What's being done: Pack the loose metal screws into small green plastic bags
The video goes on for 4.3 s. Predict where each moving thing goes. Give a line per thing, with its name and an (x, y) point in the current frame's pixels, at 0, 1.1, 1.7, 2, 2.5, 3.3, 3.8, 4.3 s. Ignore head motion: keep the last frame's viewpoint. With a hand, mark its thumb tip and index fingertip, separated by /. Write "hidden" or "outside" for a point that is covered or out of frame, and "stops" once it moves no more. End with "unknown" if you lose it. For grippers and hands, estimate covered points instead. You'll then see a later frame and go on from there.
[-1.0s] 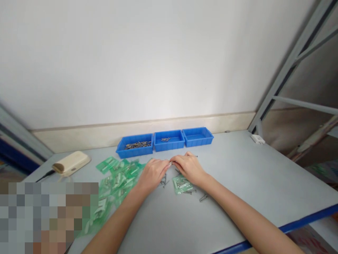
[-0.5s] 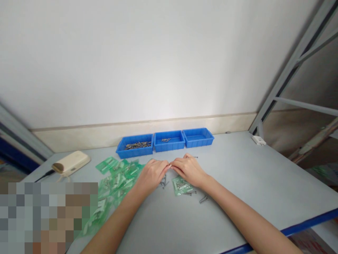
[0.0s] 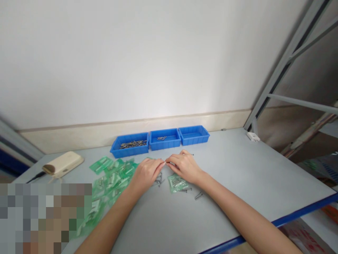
metal screw: (165, 162) (164, 153) hidden hidden hidden hidden hidden hidden
metal screw: (192, 154) (192, 154) (192, 154) (192, 156) (169, 164) stops
left hand: (163, 164)/(163, 166) (157, 159)/(156, 170) (158, 159)/(156, 171) (160, 161)/(157, 171) (166, 167)/(166, 166) (168, 167)/(166, 169) (169, 167)/(167, 169) (171, 168)/(168, 166)
right hand: (168, 164)/(166, 164) (165, 150)/(163, 151) (193, 147)/(194, 146) (192, 155)/(193, 154) (169, 165)/(170, 164) (173, 166)/(171, 165) stops

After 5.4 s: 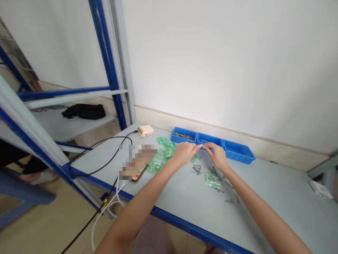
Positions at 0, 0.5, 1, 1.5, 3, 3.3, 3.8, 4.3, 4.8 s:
left hand: (200, 147)/(195, 156) (119, 209)/(123, 196) (144, 165)/(146, 155) (145, 163)/(146, 153) (213, 166)/(208, 167) stops
right hand: (204, 146)/(203, 148) (229, 175)/(226, 168) (238, 206)/(237, 191) (239, 209)/(229, 195) (216, 165)/(214, 165) (217, 166)/(215, 166) (216, 166)/(214, 165) stops

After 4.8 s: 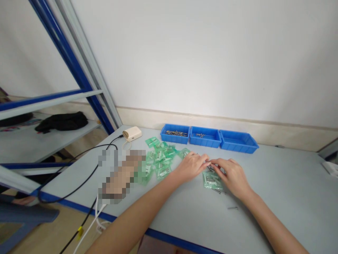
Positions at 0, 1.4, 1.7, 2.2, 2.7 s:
metal screw: (243, 202) (243, 202) (248, 200) (206, 167) (203, 162)
left hand: (209, 164)/(206, 163) (205, 156)/(199, 164) (210, 163)/(201, 167) (220, 173)/(211, 164) (210, 162)/(208, 163)
right hand: (212, 166)/(209, 165) (231, 164)/(238, 167) (250, 202)/(252, 204) (210, 166)/(216, 167) (210, 166)/(213, 163)

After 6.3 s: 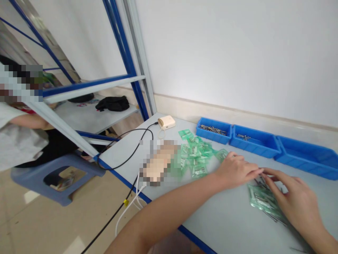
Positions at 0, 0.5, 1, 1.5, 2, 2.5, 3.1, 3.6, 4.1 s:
metal screw: (296, 250) (296, 250) (296, 250) (296, 250) (296, 250) (296, 250) (296, 250) (291, 235) (288, 229)
left hand: (262, 173)/(253, 172) (259, 173)/(247, 170) (256, 173)/(248, 174) (256, 171)/(249, 171) (176, 173)/(177, 164) (144, 197)/(147, 182) (138, 199)/(143, 182) (149, 192)/(153, 174) (156, 183)/(158, 165)
right hand: (265, 180)/(262, 172) (262, 178)/(257, 172) (259, 176)/(255, 173) (259, 175)/(250, 172) (254, 131)/(249, 130) outside/(288, 232) (297, 246)/(290, 235) (302, 248)/(290, 233) (306, 248)/(286, 231)

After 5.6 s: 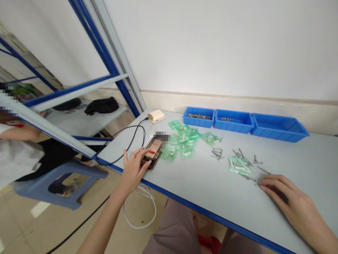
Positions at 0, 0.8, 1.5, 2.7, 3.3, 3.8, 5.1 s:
metal screw: (258, 184) (258, 185) (245, 162) (236, 140) (234, 117) hidden hidden
metal screw: hidden hidden hidden hidden hidden (222, 150) (233, 142)
left hand: (150, 161)/(151, 150) (156, 159)/(156, 147) (203, 156)/(204, 146) (234, 141)/(232, 144) (216, 124)/(214, 136) (218, 126)/(215, 137) (232, 143)/(228, 143)
right hand: (264, 190)/(260, 186) (263, 189)/(261, 184) (246, 162)/(246, 162) (238, 143)/(235, 142) (235, 120)/(232, 121) (224, 153)/(222, 153) (236, 144)/(233, 144)

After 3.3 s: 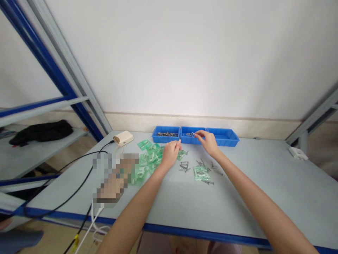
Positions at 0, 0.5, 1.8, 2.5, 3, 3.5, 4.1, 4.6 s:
metal screw: hidden (188, 164) (196, 155) (196, 155) (195, 155) (195, 153) hidden hidden
left hand: (181, 141)/(181, 152) (182, 142)/(182, 153) (195, 156)/(193, 157) (194, 155)/(193, 156) (197, 156)/(193, 157) (194, 153)/(191, 157) (188, 146)/(185, 157) (195, 157)/(192, 157)
right hand: (195, 136)/(194, 137) (190, 166)/(189, 166) (198, 156)/(196, 156) (197, 157)/(196, 157) (197, 157)/(196, 157) (196, 156)/(196, 155) (201, 148)/(202, 147) (200, 159)/(201, 160)

